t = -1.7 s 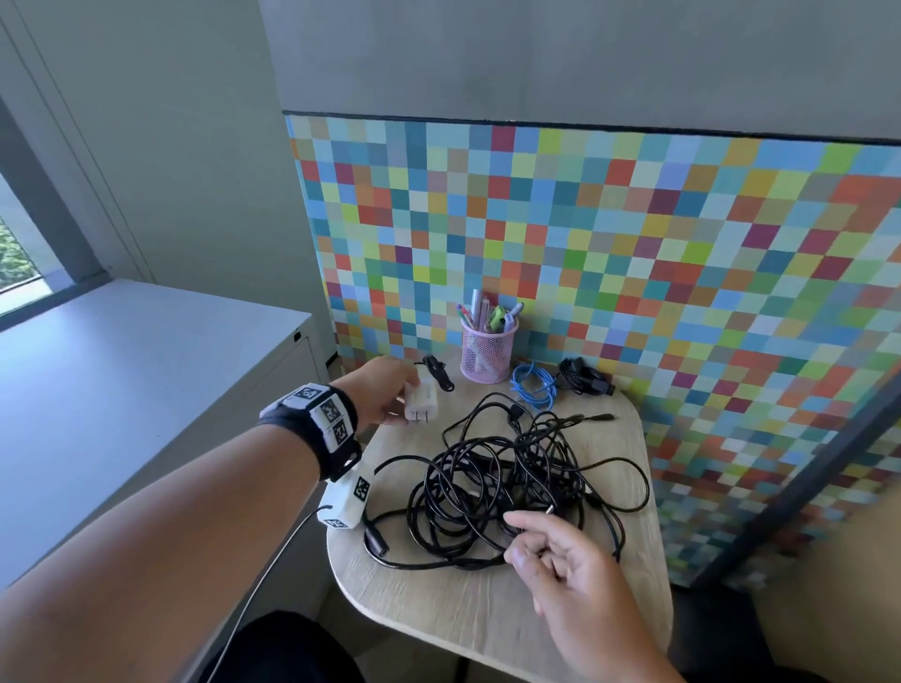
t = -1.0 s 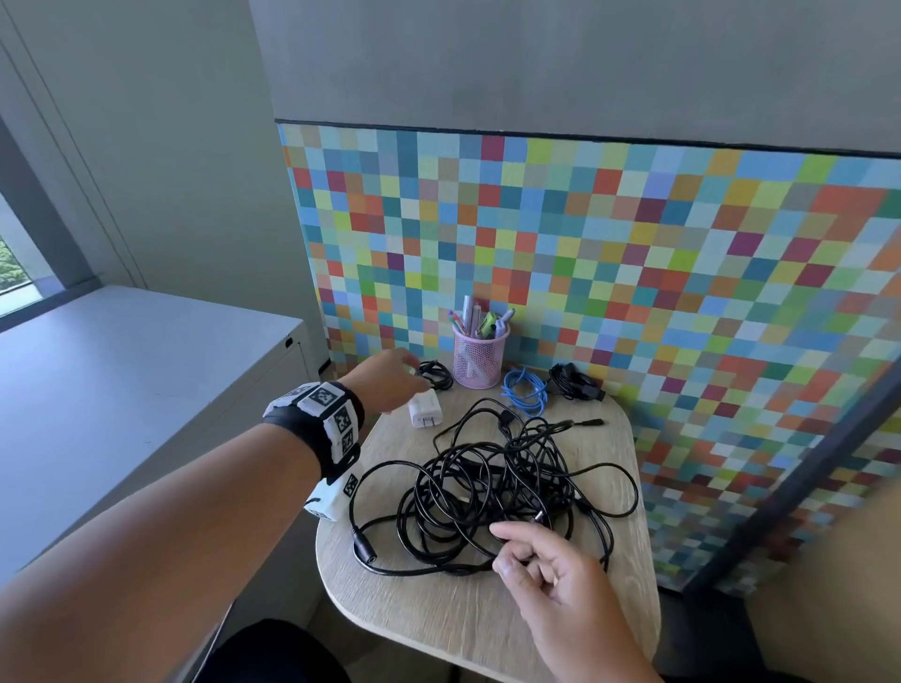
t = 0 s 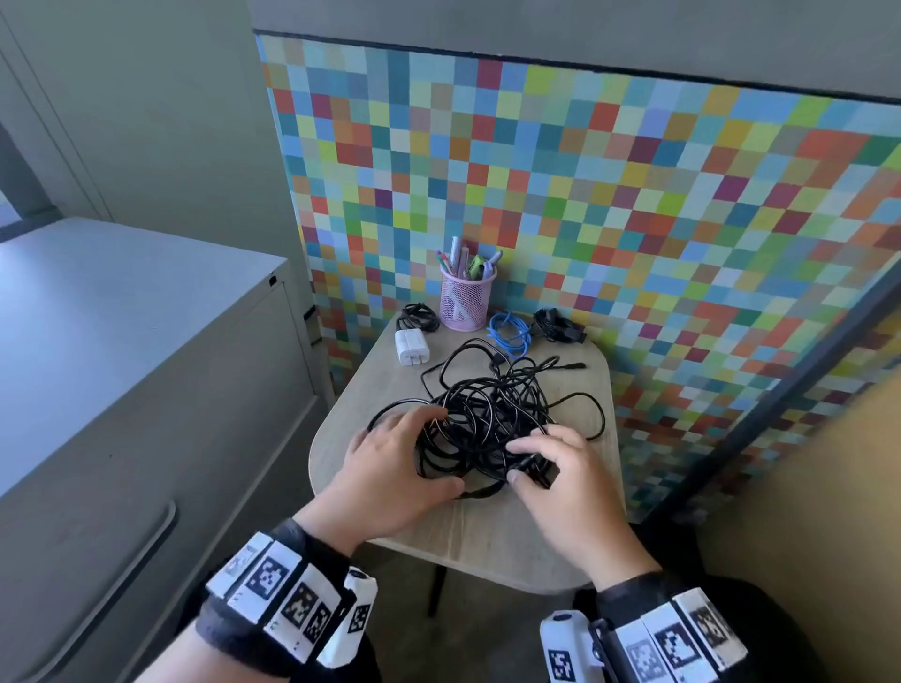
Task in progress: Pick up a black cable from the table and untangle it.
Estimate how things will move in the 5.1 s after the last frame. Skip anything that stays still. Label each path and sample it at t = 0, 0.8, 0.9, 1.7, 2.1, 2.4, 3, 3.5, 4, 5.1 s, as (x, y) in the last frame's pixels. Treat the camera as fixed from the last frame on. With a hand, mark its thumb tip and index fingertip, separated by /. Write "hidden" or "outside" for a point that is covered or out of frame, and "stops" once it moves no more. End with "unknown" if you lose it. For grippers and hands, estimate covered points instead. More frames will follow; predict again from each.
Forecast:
thick black cable: (460, 439) (441, 448) (442, 448) (461, 450) (458, 443) (460, 446) (470, 430) (466, 438) (470, 442) (468, 422)
left hand: (464, 479)/(451, 409) (383, 401)/(390, 434) (382, 397)/(386, 436) (433, 468)/(421, 430) (457, 493)/(432, 491) (417, 433)/(417, 396) (468, 472)/(471, 474) (442, 475)/(442, 484) (438, 444)/(446, 459) (435, 441)/(433, 439)
right hand: (512, 476)/(506, 451) (525, 492)/(516, 461) (522, 497)/(509, 469) (516, 495)/(517, 477) (515, 492)/(520, 468) (509, 495)/(520, 470) (511, 490)/(519, 449) (517, 474)/(515, 465) (464, 523)/(474, 499) (528, 460)/(509, 437)

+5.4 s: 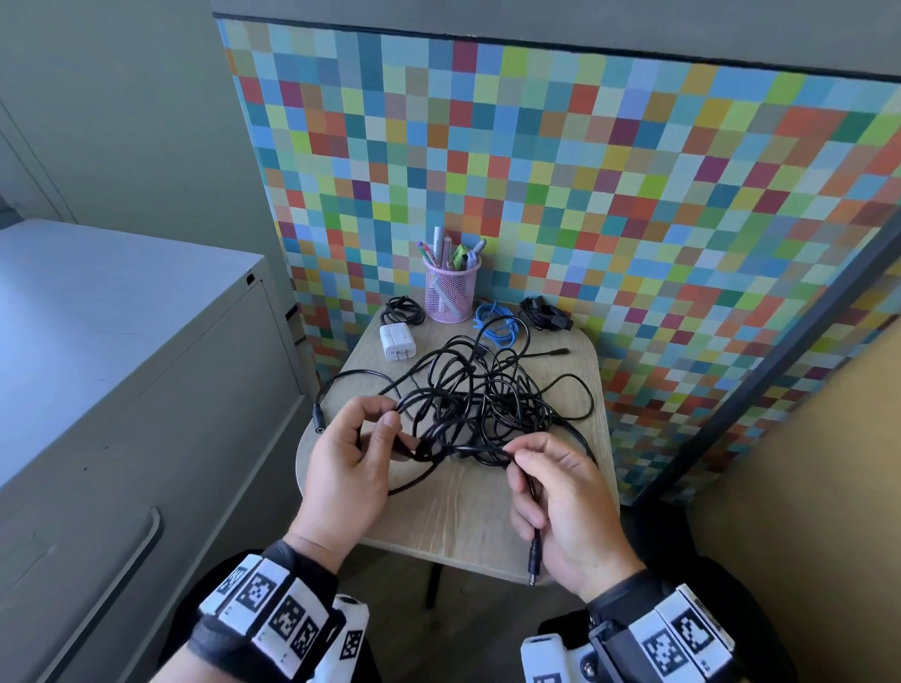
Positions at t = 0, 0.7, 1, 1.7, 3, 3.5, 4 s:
thick black cable: (443, 420) (453, 464) (462, 467) (462, 462) (438, 475) (440, 463) (438, 475)
tangle of thin black cable: (510, 397) (507, 404) (508, 403) (514, 403) (494, 411) stops
left hand: (388, 415)/(397, 416) (400, 415)/(424, 406) (423, 445)/(440, 437) (458, 440)/(436, 446) (441, 447)/(433, 422) (407, 420)/(417, 425) (415, 425)/(423, 417)
right hand: (518, 460)/(507, 460) (507, 488)/(499, 505) (500, 514)/(493, 520) (461, 502)/(459, 498) (478, 422)/(471, 415) (552, 383)/(545, 383) (529, 404)/(506, 379)

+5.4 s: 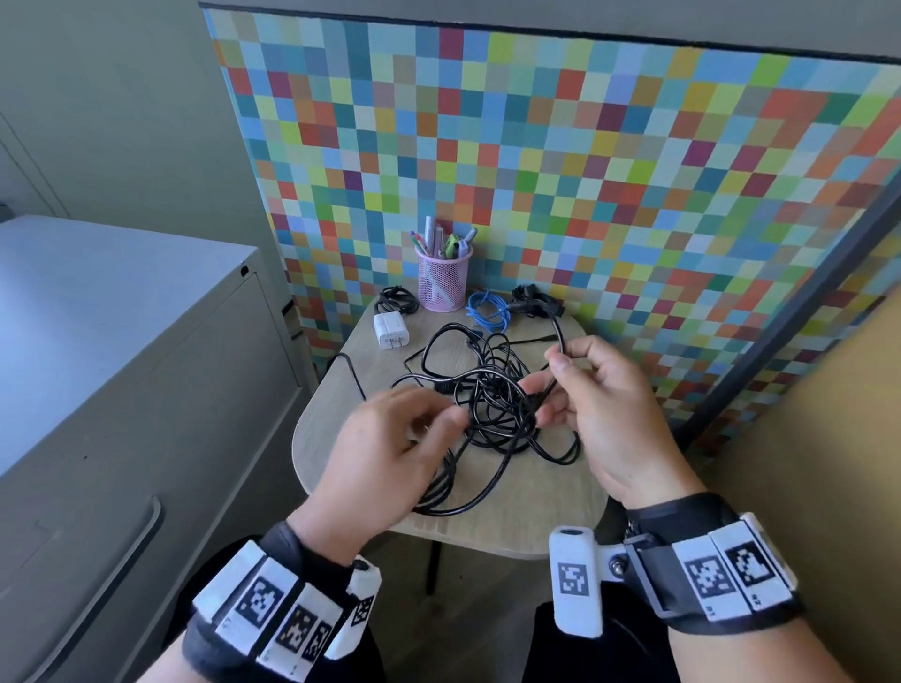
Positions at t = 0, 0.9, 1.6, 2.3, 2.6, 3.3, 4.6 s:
thick black cable: (453, 448) (395, 426) (417, 439) (406, 439) (419, 452) (437, 464) (413, 454)
left hand: (463, 412)/(463, 416) (341, 350)/(373, 357) (441, 378)/(449, 391) (389, 455)/(397, 438) (424, 447)/(436, 435) (435, 414)/(458, 416) (370, 341)/(379, 356)
right hand: (554, 354)/(548, 361) (529, 380)/(520, 355) (489, 395)/(470, 327) (523, 444)/(504, 424) (448, 457)/(439, 451) (466, 440)/(476, 454) (494, 417)/(485, 418)

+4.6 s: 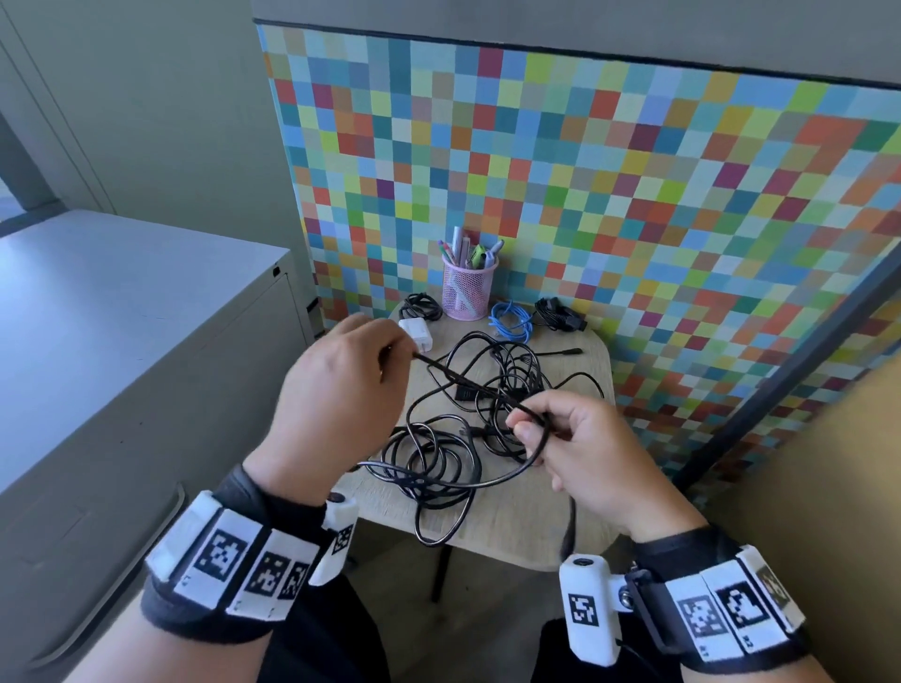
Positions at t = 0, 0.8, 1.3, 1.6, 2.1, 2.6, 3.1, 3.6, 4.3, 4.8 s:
thick black cable: (436, 458) (435, 460) (430, 457) (413, 449) (420, 467) (438, 466) (443, 466) (448, 472) (450, 434) (451, 443)
left hand: (401, 345)/(408, 360) (364, 335)/(366, 381) (322, 329)/(339, 373) (321, 323)/(342, 370) (328, 328)/(346, 377) (325, 368)/(295, 422) (386, 458)/(373, 455) (445, 479)/(435, 435) (440, 436)/(442, 423) (432, 428)/(433, 387)
right hand: (517, 426)/(508, 427) (567, 421)/(556, 415) (531, 425)/(492, 416) (405, 484)/(394, 468) (435, 458)/(442, 466) (625, 385)/(606, 382) (604, 438)/(560, 442) (548, 446)/(527, 441) (496, 413)/(491, 361) (498, 420)/(474, 395)

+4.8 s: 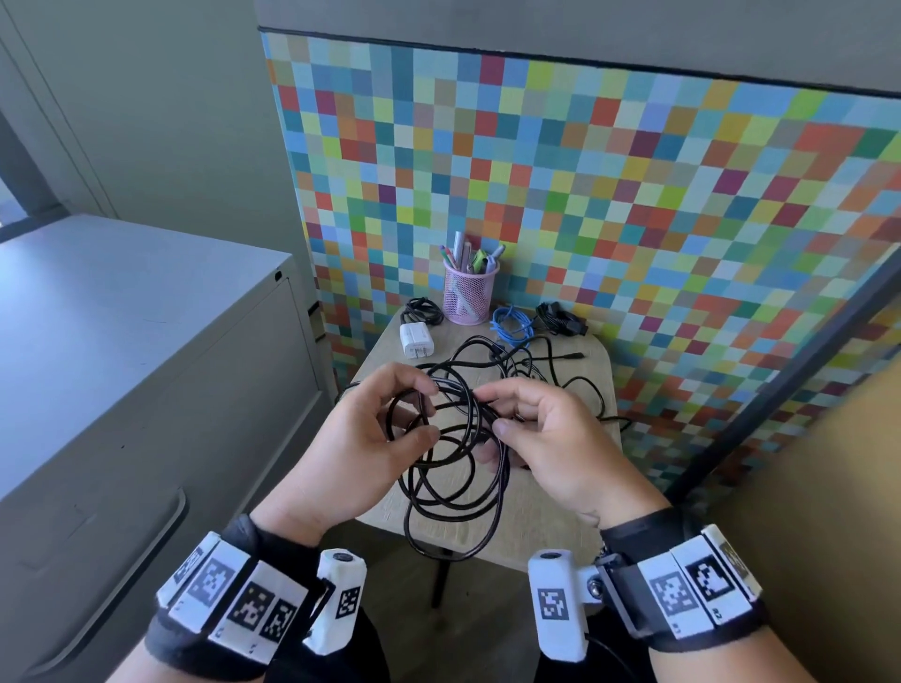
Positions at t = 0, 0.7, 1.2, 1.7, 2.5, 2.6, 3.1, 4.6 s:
thick black cable: (453, 448) (450, 457) (454, 466) (409, 453) (414, 452) (426, 457) (408, 458) (414, 409)
left hand: (434, 433)/(436, 392) (420, 409)/(445, 401) (449, 416)/(469, 414) (392, 388)/(411, 384) (421, 395)/(436, 385) (438, 400)/(453, 392) (411, 394)/(424, 403) (373, 353)/(400, 350)
right hand: (501, 425)/(477, 400) (492, 409)/(470, 405) (476, 409)/(461, 419) (543, 383)/(538, 399) (561, 406)/(538, 383) (527, 414)/(511, 411) (620, 369)/(585, 352) (539, 414)/(558, 457)

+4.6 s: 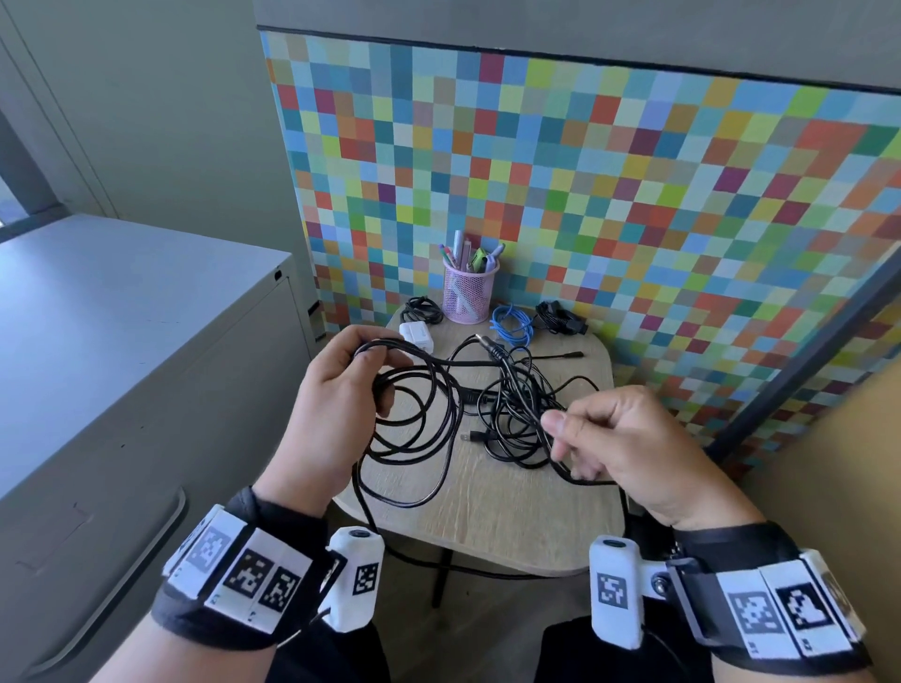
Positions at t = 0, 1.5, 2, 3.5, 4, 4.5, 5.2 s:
thick black cable: (412, 408) (505, 430) (476, 483) (591, 392) (523, 428) (504, 408) (446, 379)
left hand: (371, 352)/(398, 350) (420, 421)/(440, 373) (478, 411)/(490, 394) (441, 395)/(439, 413) (489, 398)/(475, 375) (482, 386)/(479, 400) (434, 363)/(438, 379)
right hand: (537, 414)/(557, 456) (524, 391)/(510, 398) (490, 417)/(460, 409) (634, 348)/(619, 322) (548, 369)/(522, 357) (547, 365)/(522, 332) (585, 353)/(564, 360)

